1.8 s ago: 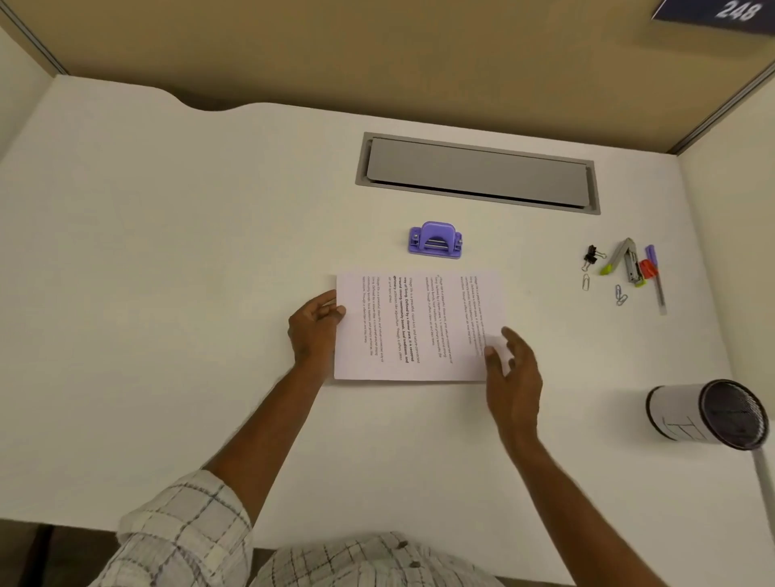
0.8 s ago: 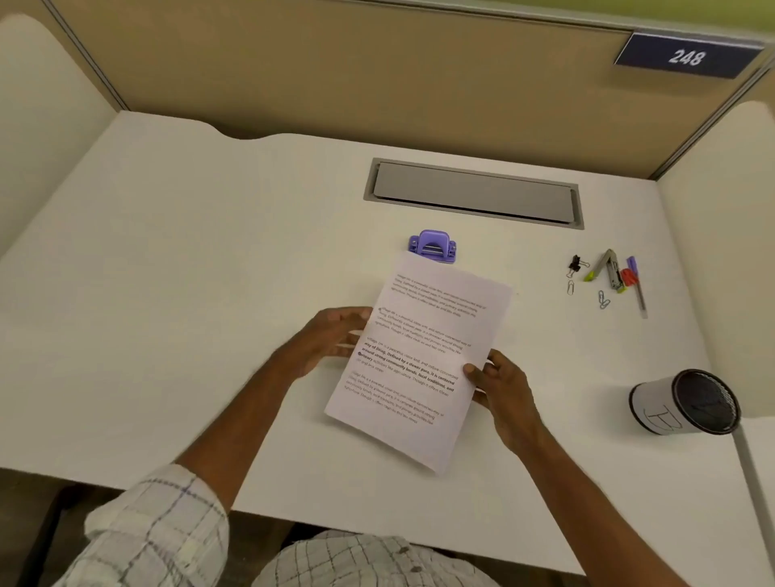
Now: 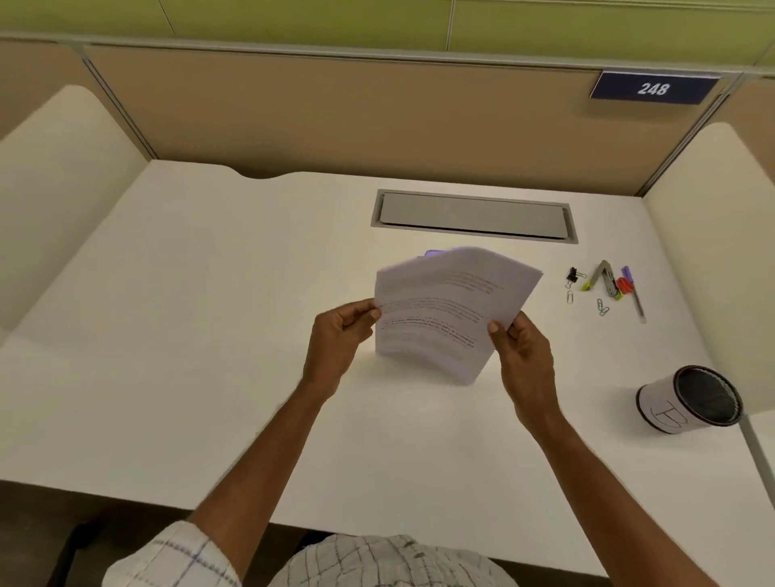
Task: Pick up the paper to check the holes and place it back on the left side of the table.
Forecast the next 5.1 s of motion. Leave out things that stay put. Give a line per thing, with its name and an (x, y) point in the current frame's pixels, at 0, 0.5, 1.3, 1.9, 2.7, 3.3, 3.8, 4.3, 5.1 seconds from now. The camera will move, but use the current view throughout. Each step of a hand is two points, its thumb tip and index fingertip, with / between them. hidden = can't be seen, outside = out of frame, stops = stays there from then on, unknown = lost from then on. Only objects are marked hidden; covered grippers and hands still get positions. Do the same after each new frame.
printed sheet of paper: (446, 315) (437, 293) (442, 308) (449, 318) (447, 317) (456, 288) (448, 314) (458, 278) (423, 300)
left hand: (378, 311)/(381, 296) (373, 302)/(377, 287) (365, 319)/(371, 306) (375, 322)/(381, 311) (371, 327)/(378, 320) (373, 304)/(378, 295) (370, 299)/(378, 288) (384, 296)/(386, 282) (353, 295)/(356, 285)
right hand: (495, 322)/(488, 304) (488, 323)/(477, 312) (486, 345)/(480, 324) (486, 351)/(480, 335) (492, 359)/(485, 343) (492, 331)/(490, 320) (496, 327)/(497, 325) (492, 328)/(491, 318) (471, 323)/(471, 311)

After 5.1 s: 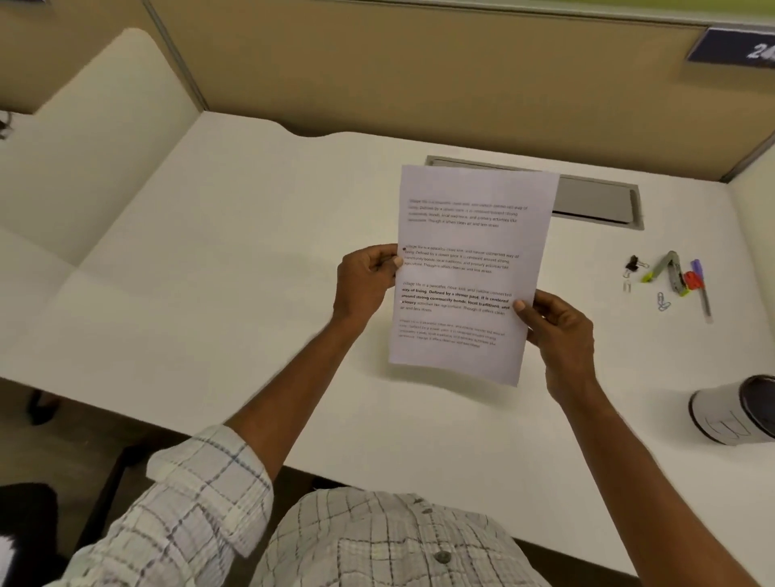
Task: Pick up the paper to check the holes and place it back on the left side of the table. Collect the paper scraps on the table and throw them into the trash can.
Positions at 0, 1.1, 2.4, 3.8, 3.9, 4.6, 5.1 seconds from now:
printed sheet of paper: (469, 274) (287, 309) (281, 305) stops
left hand: (396, 261)/(400, 251) (240, 283)/(243, 275) (352, 340)/(365, 332) (391, 332)/(401, 309) stops
right hand: (519, 302)/(520, 290) (307, 317)/(315, 311) (398, 412)/(413, 381) (445, 375)/(447, 334) (429, 396)/(430, 353) (468, 377)/(500, 351) (477, 368)/(472, 349)

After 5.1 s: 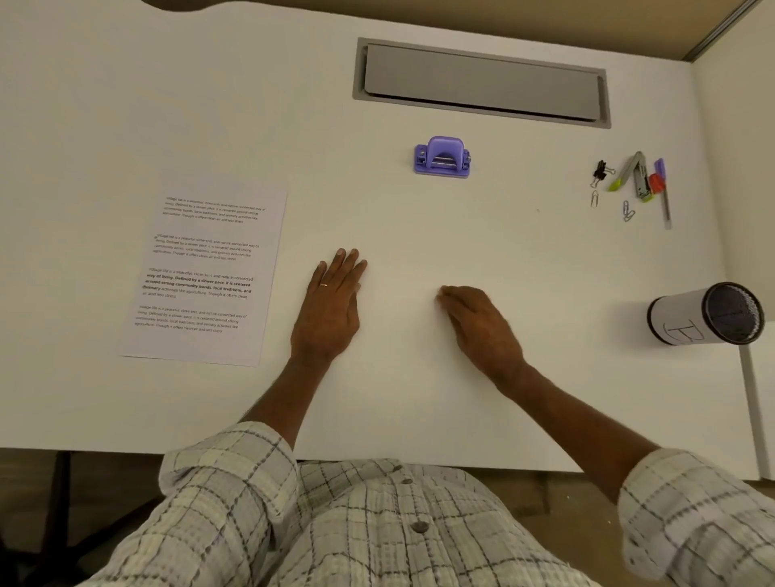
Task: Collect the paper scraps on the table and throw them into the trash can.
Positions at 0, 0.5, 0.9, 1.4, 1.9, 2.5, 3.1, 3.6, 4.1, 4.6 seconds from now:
tiny white paper scraps: (443, 295) (436, 294) (443, 304) (449, 292) (506, 291) (751, 332) hidden hidden hidden hidden
right hand: (454, 314)/(445, 293) (451, 318)/(442, 290) (456, 315)/(445, 303) (467, 307)/(452, 295) (509, 291)/(507, 289) outside/(774, 331) (767, 313)/(770, 307) outside/(763, 308) (574, 326)/(562, 313) (442, 333)/(462, 293)

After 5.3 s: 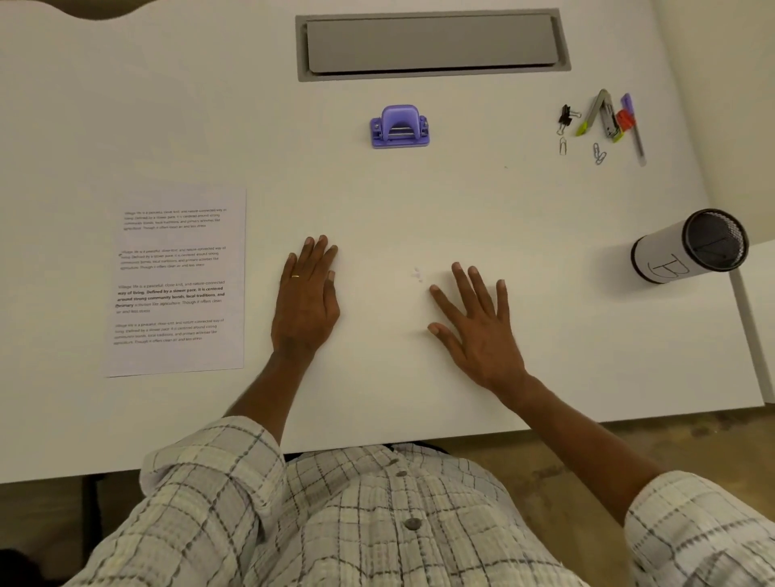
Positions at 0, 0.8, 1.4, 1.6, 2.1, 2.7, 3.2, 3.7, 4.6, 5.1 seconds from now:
tiny white paper scraps: (419, 274) (419, 274) (413, 284) (415, 287) (408, 268) (445, 255) (693, 210) (722, 236) hidden hidden
right hand: (436, 325)/(441, 284) (439, 278)/(435, 255) (444, 292)/(417, 278) (444, 289)/(418, 280) (452, 282)/(412, 265) (447, 255)/(461, 244) (701, 214)/(726, 208) (740, 229)/(773, 214) (505, 277)/(508, 250) (443, 291)/(448, 253)

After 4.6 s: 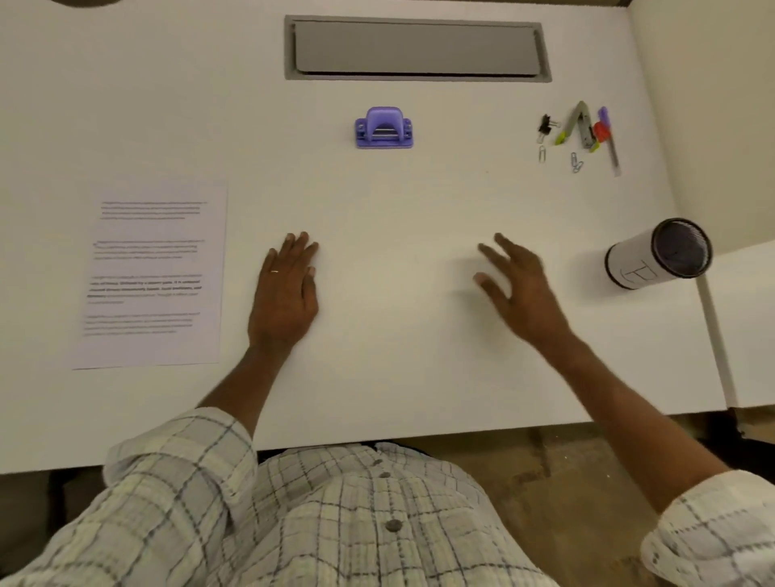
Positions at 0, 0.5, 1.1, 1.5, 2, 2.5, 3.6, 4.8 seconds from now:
right hand: (482, 278)/(486, 252) (421, 291)/(428, 254) (410, 259)/(413, 255) (418, 251)/(418, 254) (446, 251)/(448, 246) (415, 254)/(408, 251) (665, 222)/(667, 214) (702, 209)/(710, 195)

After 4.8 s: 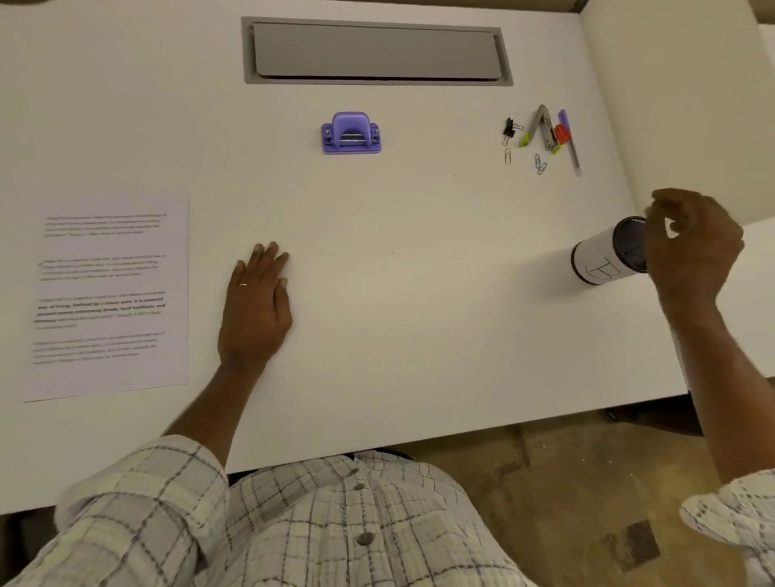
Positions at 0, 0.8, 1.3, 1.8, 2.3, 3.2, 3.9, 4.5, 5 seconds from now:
right hand: (658, 209)/(664, 195) (389, 253)/(391, 254) (410, 247)/(413, 254) (425, 242)/(429, 242) (411, 243)/(412, 252) (497, 243)/(490, 240) (664, 237)/(650, 233) (663, 238)/(656, 227) (542, 227)/(532, 214)

